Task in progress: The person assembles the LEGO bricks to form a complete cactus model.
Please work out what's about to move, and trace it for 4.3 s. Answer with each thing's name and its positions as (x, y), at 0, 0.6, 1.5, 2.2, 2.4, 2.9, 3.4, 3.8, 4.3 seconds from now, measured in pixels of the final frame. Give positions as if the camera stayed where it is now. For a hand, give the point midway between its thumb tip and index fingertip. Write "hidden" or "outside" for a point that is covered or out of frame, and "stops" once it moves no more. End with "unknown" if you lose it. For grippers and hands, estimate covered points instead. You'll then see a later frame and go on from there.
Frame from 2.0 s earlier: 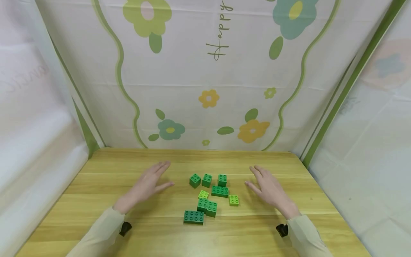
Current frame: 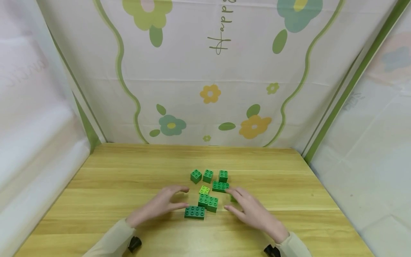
green 2x2 brick: (213, 204) (213, 204) (213, 204) (213, 204) (213, 202) (211, 197) stops
left hand: (188, 200) (199, 200) (202, 200) (198, 199) stops
right hand: (225, 200) (222, 203) (220, 207) (212, 219) (209, 218) (204, 215) (202, 215) (208, 217) (203, 217)

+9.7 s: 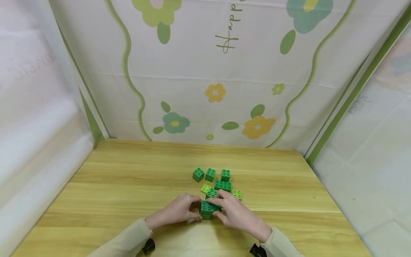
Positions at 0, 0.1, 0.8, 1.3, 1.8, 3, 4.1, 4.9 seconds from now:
green 2x2 brick: (206, 215) (206, 215) (206, 215) (206, 215) (206, 216) (209, 218) (216, 221) (221, 224)
dark green 2x4 plate: (211, 207) (211, 207) (210, 207) (211, 207) (211, 208) (216, 210) (222, 214) (228, 216)
green 2x2 brick: (212, 194) (212, 194) (212, 194) (212, 194) (212, 194) (212, 194) (215, 190) (222, 185)
left hand: (203, 216) (203, 216) (203, 216) (203, 216) (203, 216) (206, 214) (216, 203) (228, 201)
right hand: (209, 210) (210, 210) (209, 210) (212, 211) (215, 211) (221, 214) (227, 217) (234, 221)

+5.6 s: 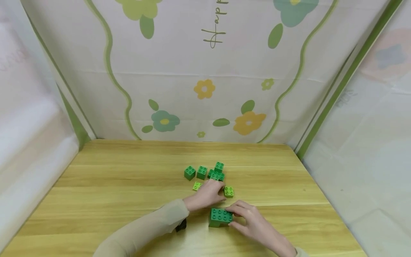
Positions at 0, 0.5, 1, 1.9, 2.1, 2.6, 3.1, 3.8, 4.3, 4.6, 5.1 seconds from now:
lime green 2x2 plate: (229, 192) (229, 193) (227, 195) (214, 191) (212, 192) (210, 198) (210, 201) (212, 204) stops
left hand: (225, 198) (225, 197) (225, 196) (212, 193) (209, 194) (207, 200) (207, 203) (208, 206) stops
right hand: (227, 220) (227, 220) (227, 220) (225, 217) (224, 215) (223, 214) stops

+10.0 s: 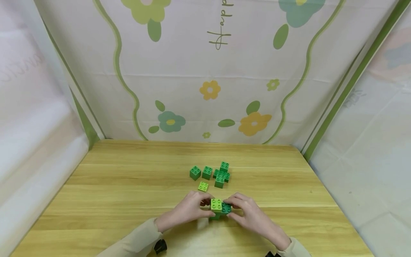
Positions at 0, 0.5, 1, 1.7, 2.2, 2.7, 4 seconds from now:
green 2x2 brick: (207, 173) (207, 173) (207, 173) (207, 173) (207, 173) (208, 169) (208, 162)
left hand: (215, 211) (214, 212) (209, 207) (211, 185) (213, 182) (214, 178) (219, 173)

